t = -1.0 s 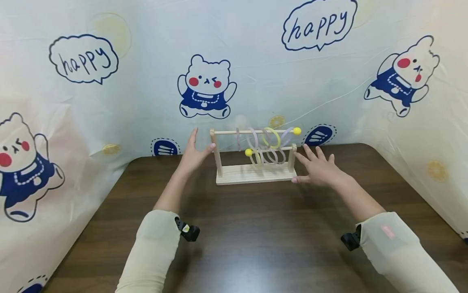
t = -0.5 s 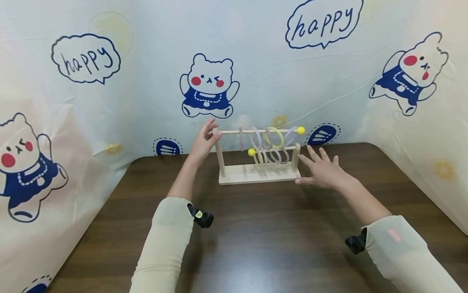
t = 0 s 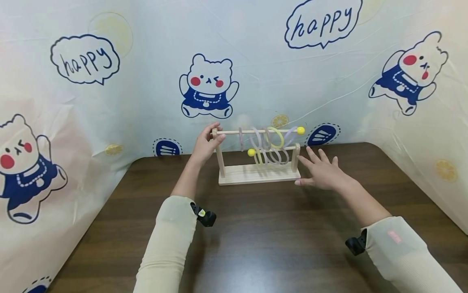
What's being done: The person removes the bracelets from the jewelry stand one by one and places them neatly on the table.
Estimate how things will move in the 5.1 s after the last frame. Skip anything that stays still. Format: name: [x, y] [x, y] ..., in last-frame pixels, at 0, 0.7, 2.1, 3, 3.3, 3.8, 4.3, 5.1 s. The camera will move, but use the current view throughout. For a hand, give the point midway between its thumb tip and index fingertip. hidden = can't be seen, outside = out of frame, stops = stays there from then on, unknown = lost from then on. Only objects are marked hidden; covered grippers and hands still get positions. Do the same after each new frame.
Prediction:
right hand: [289, 168] [289, 168] [288, 143] [277, 145] [282, 145] [289, 142] [290, 140] [292, 138]

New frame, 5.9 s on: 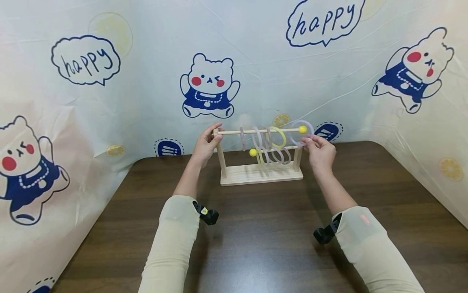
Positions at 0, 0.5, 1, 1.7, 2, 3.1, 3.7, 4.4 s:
purple bracelet: [302, 133] [307, 134] [318, 131] [322, 129] [315, 127] [298, 131] [287, 138] [272, 150]
right hand: [301, 136] [305, 137] [314, 135] [319, 132] [314, 131] [297, 135] [287, 142] [273, 153]

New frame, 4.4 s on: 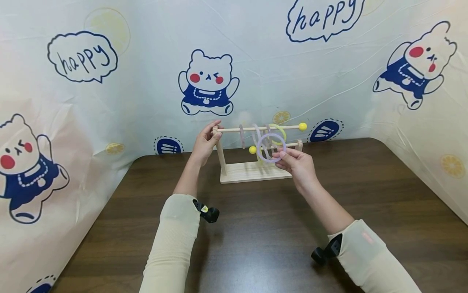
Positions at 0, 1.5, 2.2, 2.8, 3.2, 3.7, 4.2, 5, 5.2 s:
purple bracelet: [271, 148] [253, 167] [247, 176] [242, 187] [242, 192] [241, 196] [242, 196] [241, 200] [243, 201]
right hand: [272, 151] [254, 169] [248, 179] [242, 187] [240, 192] [240, 194] [240, 195] stops

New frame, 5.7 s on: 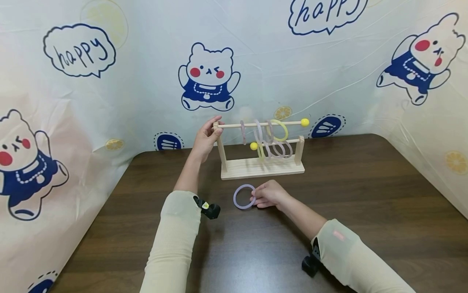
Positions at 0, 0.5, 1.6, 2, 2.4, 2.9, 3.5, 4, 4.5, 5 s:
right hand: [246, 196] [248, 192] [250, 187] [250, 183] [251, 177] [253, 171] [257, 166] [259, 163] [263, 159] [270, 152]

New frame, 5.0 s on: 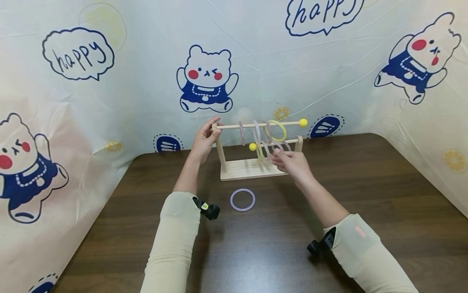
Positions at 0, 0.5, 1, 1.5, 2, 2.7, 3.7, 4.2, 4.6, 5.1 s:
yellow bracelet: [278, 131] [278, 131] [278, 131] [277, 131] [277, 131] [282, 129] [282, 128] [285, 126] [288, 125] [291, 124]
right hand: [268, 152] [277, 143] [281, 135] [279, 132] [277, 132] [280, 130] [281, 130] [284, 129] [287, 127] [289, 127]

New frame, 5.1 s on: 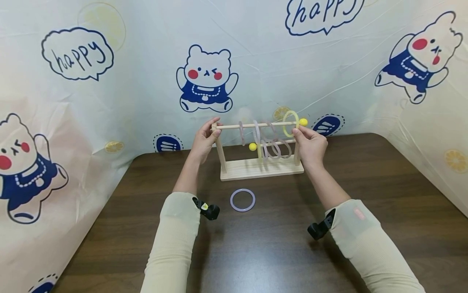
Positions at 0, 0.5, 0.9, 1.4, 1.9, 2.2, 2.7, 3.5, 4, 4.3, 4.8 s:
yellow bracelet: [291, 124] [294, 124] [298, 124] [301, 125] [304, 126] [307, 125] [315, 120] [307, 115] [295, 119] [290, 125] [285, 135]
right hand: [289, 127] [292, 126] [296, 126] [299, 127] [301, 128] [305, 127] [311, 123] [308, 118] [296, 121] [293, 126] [288, 136]

